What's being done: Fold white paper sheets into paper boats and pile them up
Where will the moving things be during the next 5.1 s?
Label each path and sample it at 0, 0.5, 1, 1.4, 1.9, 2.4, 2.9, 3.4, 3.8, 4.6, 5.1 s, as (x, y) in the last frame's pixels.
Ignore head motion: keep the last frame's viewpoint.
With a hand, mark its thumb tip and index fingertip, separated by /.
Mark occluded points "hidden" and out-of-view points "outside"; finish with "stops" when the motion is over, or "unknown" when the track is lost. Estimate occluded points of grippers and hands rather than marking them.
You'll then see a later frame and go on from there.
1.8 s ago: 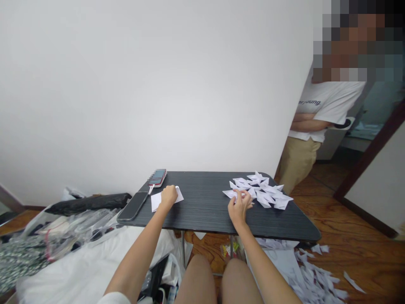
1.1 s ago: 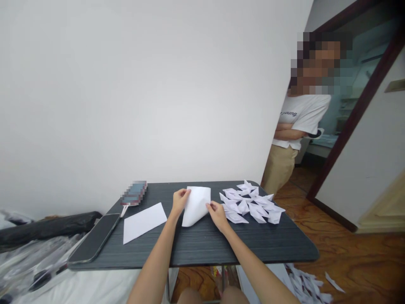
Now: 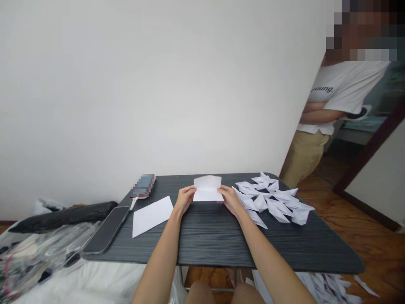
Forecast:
white paper sheet: (208, 189) (205, 191) (205, 186) (211, 196) (209, 204) (209, 203) (209, 204) (210, 200) (210, 200) (202, 197) (202, 187)
left hand: (196, 190)/(199, 186) (199, 190)/(199, 189) (199, 193)/(201, 190) (209, 203)/(213, 201) (206, 192)/(208, 189) (205, 191)/(208, 191) (205, 191)/(208, 191) (203, 188)/(206, 191) (203, 188)/(206, 190) (193, 186)/(196, 187) (188, 185)/(188, 181)
right hand: (218, 190)/(214, 186) (219, 190)/(217, 183) (217, 188)/(218, 181) (217, 187)/(217, 188) (212, 192)/(212, 194) (212, 191)/(212, 194) (213, 190)/(212, 194) (215, 188)/(214, 184) (217, 186)/(214, 188) (209, 198)/(207, 202) (218, 189)/(215, 193)

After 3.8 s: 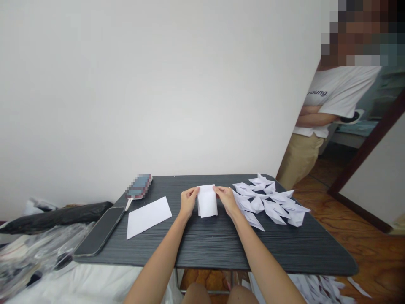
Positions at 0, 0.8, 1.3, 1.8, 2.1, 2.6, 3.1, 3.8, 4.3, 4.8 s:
white paper sheet: (207, 201) (199, 198) (199, 188) (204, 203) (205, 191) (203, 190) (205, 196) (210, 200) (211, 197) (208, 204)
left hand: (200, 189)/(203, 191) (190, 187)/(193, 187) (185, 186)/(185, 182) (199, 195)/(203, 196) (178, 187)/(181, 185) (197, 193)/(200, 190) (200, 193)/(201, 193) (201, 197)/(204, 195) stops
right hand: (214, 187)/(211, 189) (206, 199)/(204, 203) (215, 190)/(212, 194) (211, 195)/(205, 197) (222, 190)/(216, 191) (217, 191)/(218, 182) (209, 194)/(207, 189) (213, 198)/(210, 194) (216, 196)/(213, 193) (215, 192)/(211, 187)

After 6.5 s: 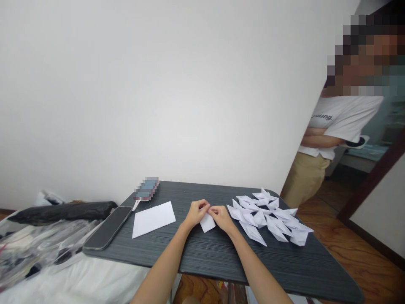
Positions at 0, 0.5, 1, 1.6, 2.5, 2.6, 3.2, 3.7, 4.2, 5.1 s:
white paper sheet: (208, 222) (202, 204) (217, 208) (218, 213) (216, 207) (216, 208) (215, 213) (214, 212) (215, 208) (215, 212)
left hand: (209, 205)/(209, 209) (197, 195)/(199, 198) (210, 205)/(213, 203) (211, 213)/(214, 208) (210, 205)/(213, 204) (210, 205)/(213, 203) (210, 208)/(212, 201) (211, 208)/(211, 199) (208, 207)/(212, 203) (208, 202)/(208, 214)
right hand: (208, 209)/(205, 213) (215, 201)/(212, 206) (220, 201)/(217, 200) (218, 203)/(215, 204) (218, 202)/(218, 203) (218, 202)/(218, 204) (216, 205)/(220, 200) (214, 208)/(218, 196) (217, 209)/(216, 201) (215, 210)/(210, 206)

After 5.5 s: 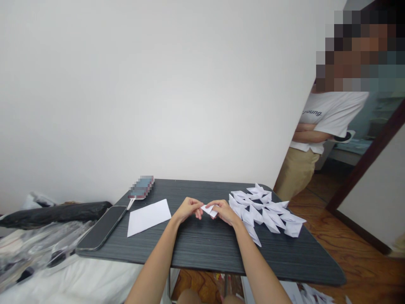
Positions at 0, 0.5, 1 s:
left hand: (204, 204)/(205, 210) (205, 206)/(206, 211) (203, 200)/(206, 198)

